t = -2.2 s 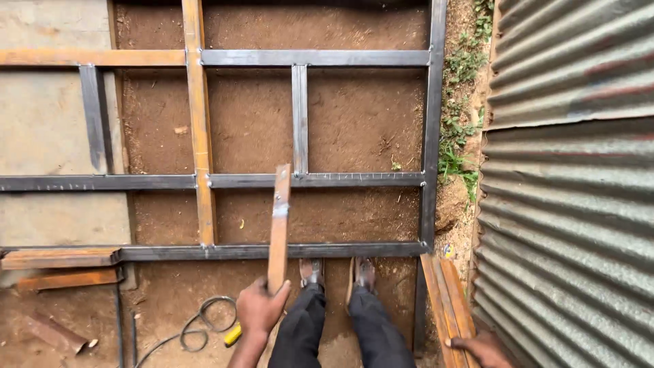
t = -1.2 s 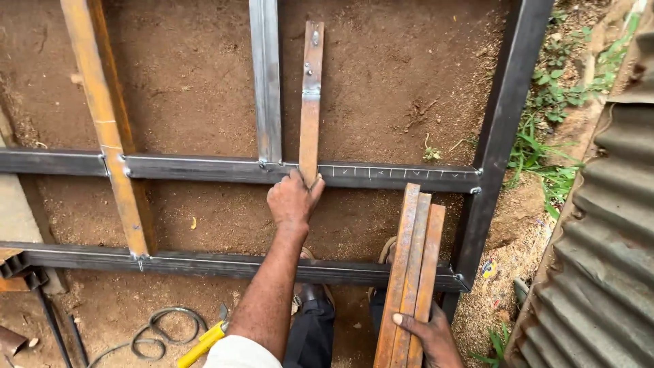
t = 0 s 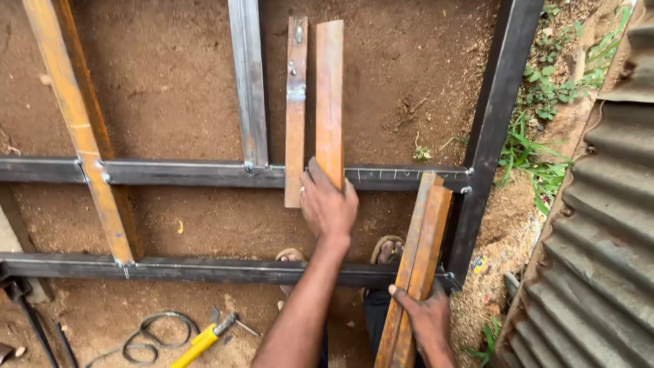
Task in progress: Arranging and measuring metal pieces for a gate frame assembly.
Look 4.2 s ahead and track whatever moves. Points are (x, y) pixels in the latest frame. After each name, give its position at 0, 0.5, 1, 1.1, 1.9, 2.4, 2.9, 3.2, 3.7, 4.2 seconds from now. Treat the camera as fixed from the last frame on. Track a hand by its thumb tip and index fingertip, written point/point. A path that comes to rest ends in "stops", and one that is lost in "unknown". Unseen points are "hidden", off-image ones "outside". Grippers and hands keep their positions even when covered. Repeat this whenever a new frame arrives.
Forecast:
bright orange rusty metal tube: (329, 114) (336, 95) (329, 95) stops
dull grey-brown rusty metal tube: (407, 268) (402, 267) (401, 216) (391, 165) (376, 97) stops
orange-brown rusty metal tube: (423, 278) (422, 275) (423, 222) (409, 169) (419, 86) (430, 94) (432, 89) (429, 97) (441, 90) (441, 90)
left hand: (346, 183)/(309, 159) (355, 155)/(318, 137) (366, 286)/(329, 257) (367, 324)/(338, 298) (357, 305)/(342, 281) (360, 307)/(345, 284) (358, 307)/(343, 286) (359, 310)/(345, 287) (360, 308)/(345, 288) (344, 289)/(337, 277)
right hand: (394, 290)/(409, 278) (391, 290)/(406, 276) (392, 227)/(419, 215) (382, 187)/(412, 177) (393, 101)/(419, 102) (412, 94)/(438, 95) (405, 142)/(444, 123) (409, 146)/(437, 128) (396, 244)/(405, 240) (370, 288)/(374, 284)

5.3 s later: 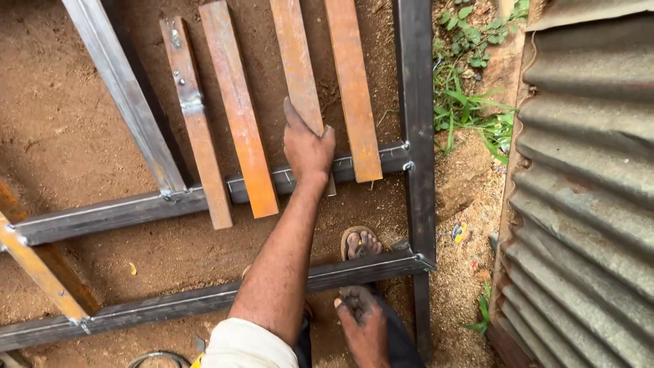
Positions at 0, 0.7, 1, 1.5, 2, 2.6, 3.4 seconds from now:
bright orange rusty metal tube: (238, 110) (238, 110) (238, 110) (238, 110) (238, 110) (237, 96) (236, 107)
left hand: (325, 131)/(279, 100) (330, 122)/(289, 91) (385, 120)/(331, 83) (383, 119)/(325, 86) (281, 204)/(242, 188) (281, 181)/(237, 171) (223, 275)/(198, 266)
right hand: (339, 305)/(344, 296) (340, 302)/(345, 293) (340, 300)/(345, 290) (340, 301)/(345, 293) (335, 305)/(338, 296) (324, 305)/(329, 296) (319, 312)/(323, 305)

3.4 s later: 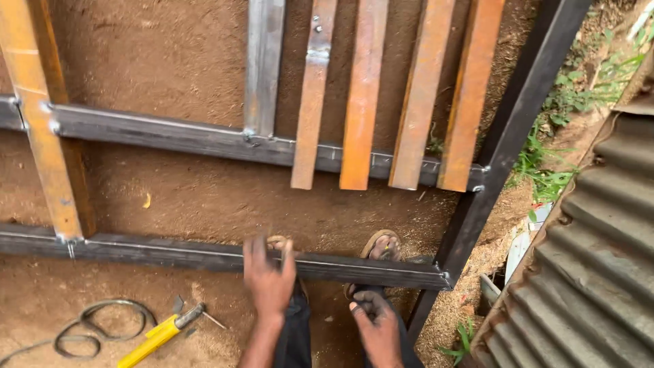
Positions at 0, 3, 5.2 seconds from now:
left hand: (289, 245)/(265, 228) outside unknown
right hand: (355, 305)/(358, 299) outside outside

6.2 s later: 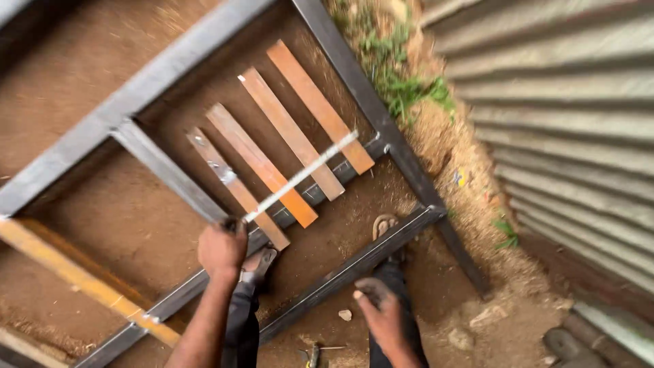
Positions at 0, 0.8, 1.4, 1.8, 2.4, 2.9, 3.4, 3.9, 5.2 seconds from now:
blue tape measure: (229, 226) (239, 202) (240, 199) (224, 214) (213, 225) stops
left hand: (244, 223)/(233, 222) (257, 188)/(250, 189) (257, 183)/(252, 185) (242, 197)/(238, 197) (229, 209)/(223, 209) stops
right hand: (358, 296)/(357, 287) (368, 230)/(368, 227) (344, 162)/(362, 138) (358, 168)/(370, 149) (321, 189)/(339, 164) (319, 185)/(329, 163) (318, 185)/(329, 162) (318, 181)/(329, 160) (330, 178)/(343, 163)

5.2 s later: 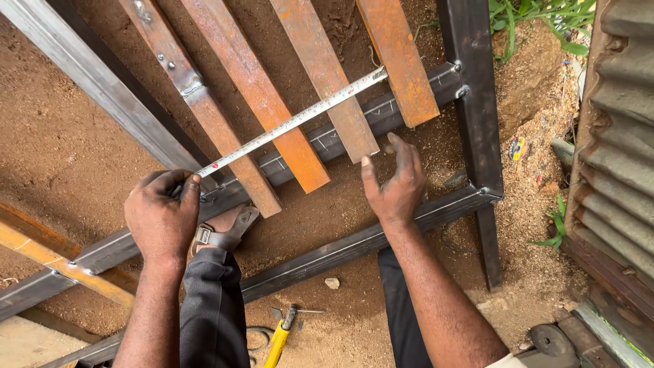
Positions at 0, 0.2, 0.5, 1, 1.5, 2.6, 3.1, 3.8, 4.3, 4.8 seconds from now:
narrow rusty metal tube with weld marks: (200, 102) (200, 102) (200, 102) (200, 102) (200, 102) (200, 102) (200, 102) (200, 102) (210, 116) (212, 113)
bright orange rusty metal tube: (254, 82) (254, 82) (254, 82) (254, 82) (247, 89) (250, 95) (259, 95) (265, 97) stops
blue tape measure: (178, 187) (176, 188) (130, 212) (124, 222) (128, 223) (129, 223) (129, 221) (86, 242) (122, 217) (108, 219)
left hand: (195, 176)/(187, 174) (194, 177)/(185, 176) (151, 200)/(141, 194) (143, 211)/(133, 207) (148, 213)/(137, 210) (146, 213)/(137, 210) (146, 212)/(137, 209) (106, 228)/(99, 224) (135, 206)/(130, 203) (120, 209)/(115, 205)
right hand: (368, 156)/(393, 135) (371, 158)/(394, 139) (326, 190)/(342, 166) (297, 191)/(329, 154) (298, 186)/(322, 155) (296, 192)/(325, 154) (302, 189)/(321, 158) (296, 208)/(304, 189) (259, 210)/(283, 174) (260, 205)/(281, 169)

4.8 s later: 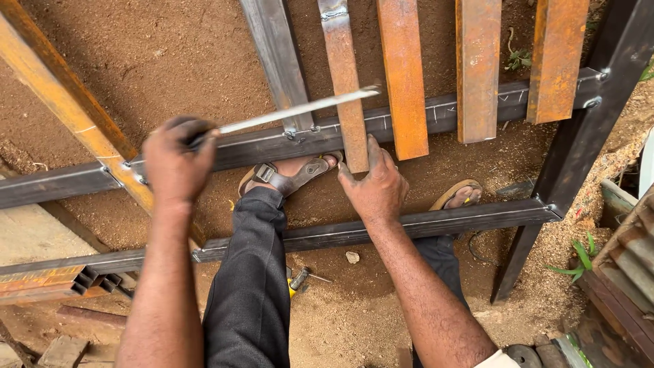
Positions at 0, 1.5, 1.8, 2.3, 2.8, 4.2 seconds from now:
narrow rusty metal tube with weld marks: (341, 59) (336, 79) stops
bright orange rusty metal tube: (402, 53) (402, 53) (402, 53) (402, 53) (397, 63) (395, 66)
blue tape measure: (197, 140) (168, 138) (166, 137) (160, 143) (214, 138) (216, 138)
left hand: (212, 133)/(207, 128) (184, 130)/(179, 127) (183, 128)/(178, 124) (179, 129)/(174, 124) (230, 132)/(224, 124) (231, 134)/(226, 128)
right hand: (339, 169)/(372, 138) (339, 166)/(369, 137) (367, 163)/(387, 149) (380, 161)/(430, 134) (390, 154)/(420, 131) (388, 150)/(416, 125)

